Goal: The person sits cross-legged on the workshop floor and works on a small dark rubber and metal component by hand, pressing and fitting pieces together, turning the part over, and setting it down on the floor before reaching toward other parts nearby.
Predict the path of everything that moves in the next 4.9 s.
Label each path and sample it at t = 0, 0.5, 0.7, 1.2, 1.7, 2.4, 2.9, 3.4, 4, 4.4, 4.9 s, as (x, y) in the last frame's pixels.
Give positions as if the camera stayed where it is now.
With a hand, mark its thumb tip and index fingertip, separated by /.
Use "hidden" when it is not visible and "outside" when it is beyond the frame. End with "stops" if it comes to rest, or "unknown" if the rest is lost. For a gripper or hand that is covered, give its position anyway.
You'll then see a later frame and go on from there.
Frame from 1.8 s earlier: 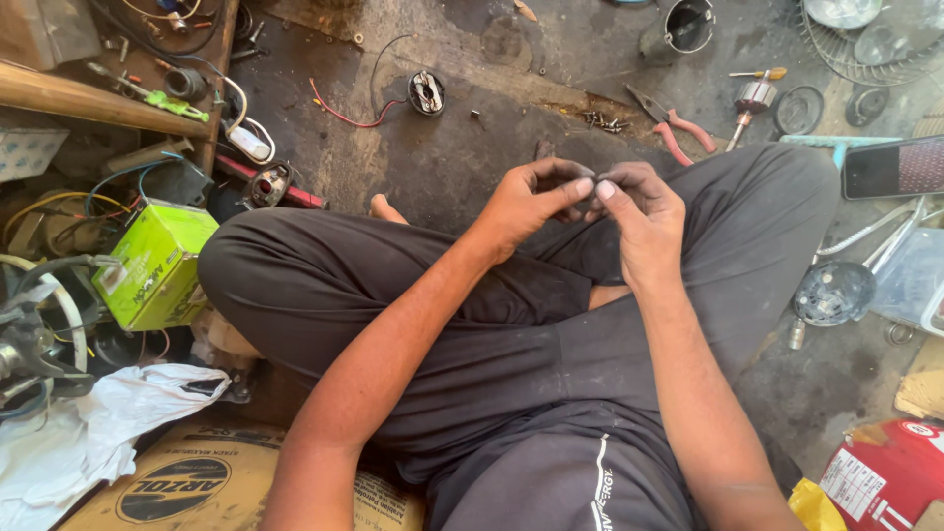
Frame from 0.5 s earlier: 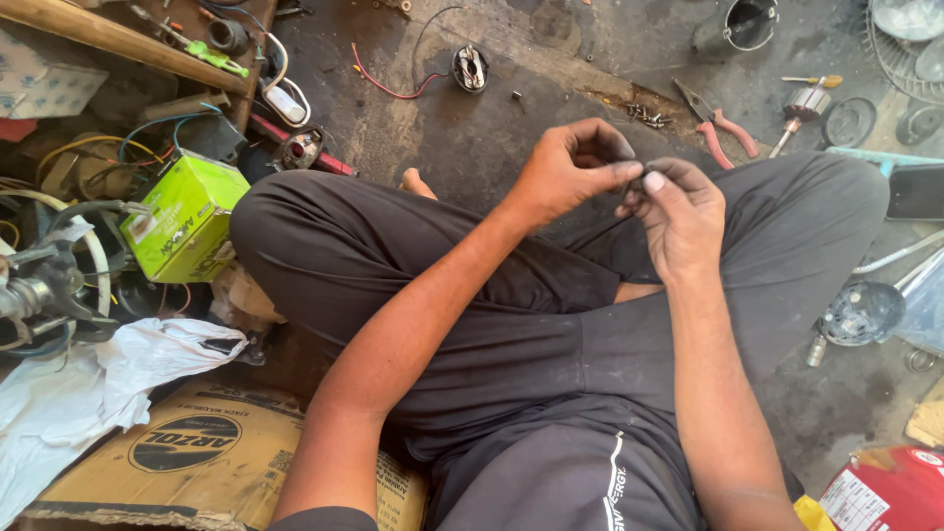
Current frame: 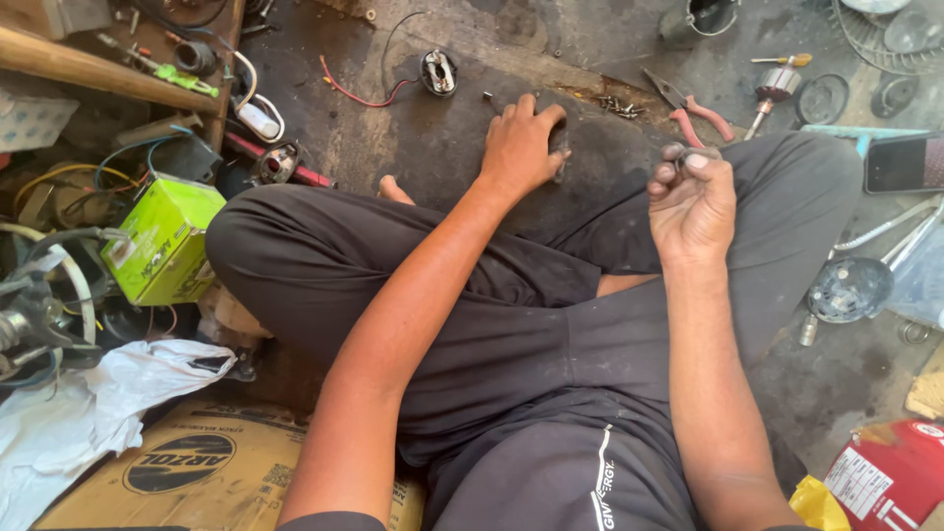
small dark carbon brush piece: (683, 161) (665, 161) (664, 159) (665, 154) (659, 161) (637, 147) (637, 131) (612, 119) (603, 117) hidden hidden
dark grey oblong abrasive piece: (559, 148) (553, 149) (548, 145) (444, 28) (333, 26) (445, 41) (541, 132) (552, 136) (554, 77) (564, 88) (566, 94)
left hand: (562, 156)/(558, 119) (553, 139)/(546, 122) (550, 132)/(546, 114) (435, 25)/(427, 5) (324, 23)/(336, 19) (440, 20)/(437, 1) (543, 132)/(535, 102) (555, 125)/(562, 101) (543, 71)/(544, 71) (547, 76)/(547, 76) (556, 86)/(557, 86)
right hand: (698, 159)/(697, 152) (678, 162)/(675, 129) (679, 160)/(674, 130) (679, 154)/(676, 112) (672, 156)/(671, 137) (647, 153)/(642, 136) (650, 135)/(642, 117) (624, 123)/(616, 111) (594, 133)/(604, 93) (591, 124)/(667, 37) (589, 139)/(654, 39)

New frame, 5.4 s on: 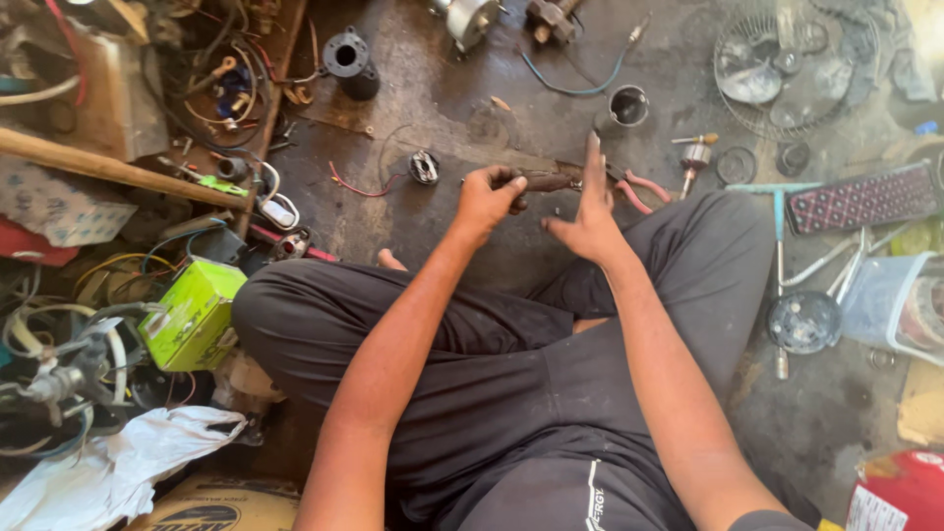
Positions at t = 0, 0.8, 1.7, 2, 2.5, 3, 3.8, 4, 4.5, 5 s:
small dark carbon brush piece: hidden (559, 204) (532, 211) (531, 213) (529, 206) (522, 210) (525, 221) (525, 208) (526, 220) (523, 209)
dark grey oblong abrasive piece: (535, 181) (516, 202) (522, 210) stops
left hand: (526, 174)/(526, 177) (514, 204)/(508, 177) (521, 228)/(521, 186) (519, 232)/(521, 186) (518, 235)/(523, 189) (509, 237)/(517, 189) (514, 237)/(519, 188) stops
right hand: (550, 222)/(592, 141) (552, 212)/(556, 202) (533, 212)/(533, 206) (536, 219)/(534, 213) (535, 217)/(534, 209) (526, 230)/(525, 217) (531, 222)/(529, 220) (528, 217)/(528, 213) (528, 224)/(528, 222) (530, 216)/(527, 212)

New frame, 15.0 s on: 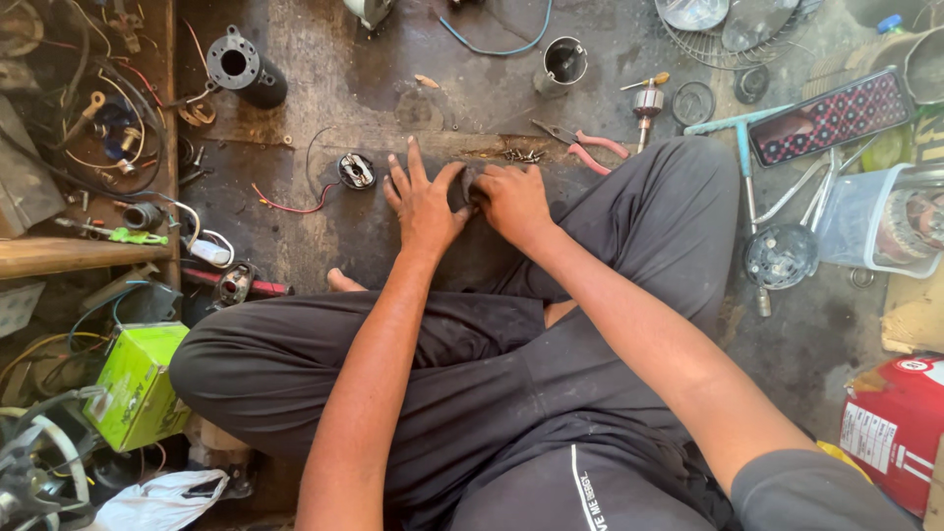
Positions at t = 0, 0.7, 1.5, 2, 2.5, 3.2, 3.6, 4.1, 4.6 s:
small dark carbon brush piece: (475, 189) (477, 182) (482, 197) (479, 191) (477, 173) (478, 192) (479, 179) (516, 160) (516, 163)
left hand: (469, 213)/(459, 163) (468, 214)/(459, 167) (469, 216)/(468, 167) (470, 216)/(463, 163) (470, 215)/(462, 166) (466, 214)/(458, 166) (462, 201)/(453, 155) (505, 175)/(508, 154) (505, 179)/(509, 157)
right hand: (477, 195)/(479, 189) (478, 183)/(475, 175) (483, 200)/(486, 195) (481, 195)/(483, 188) (477, 179)/(477, 170) (476, 197)/(481, 190) (477, 187)/(481, 178) (523, 167)/(526, 155) (522, 176)/(526, 153)

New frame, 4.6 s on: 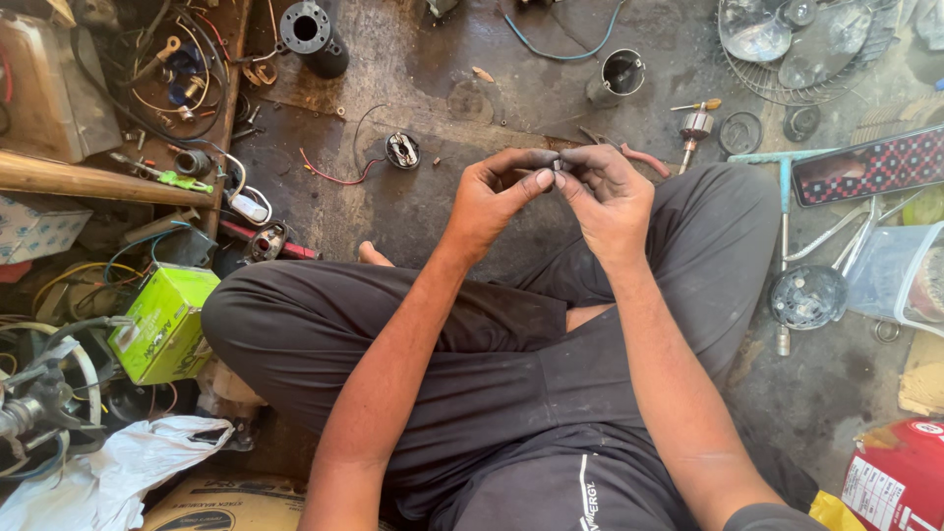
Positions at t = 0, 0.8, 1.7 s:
small dark carbon brush piece: (556, 165) (539, 180) (523, 220)
left hand: (543, 178)/(550, 159) (536, 180)/(533, 179) (521, 223)/(519, 221)
right hand: (560, 178)/(568, 156) (547, 194)/(546, 169) (688, 281)/(695, 271)

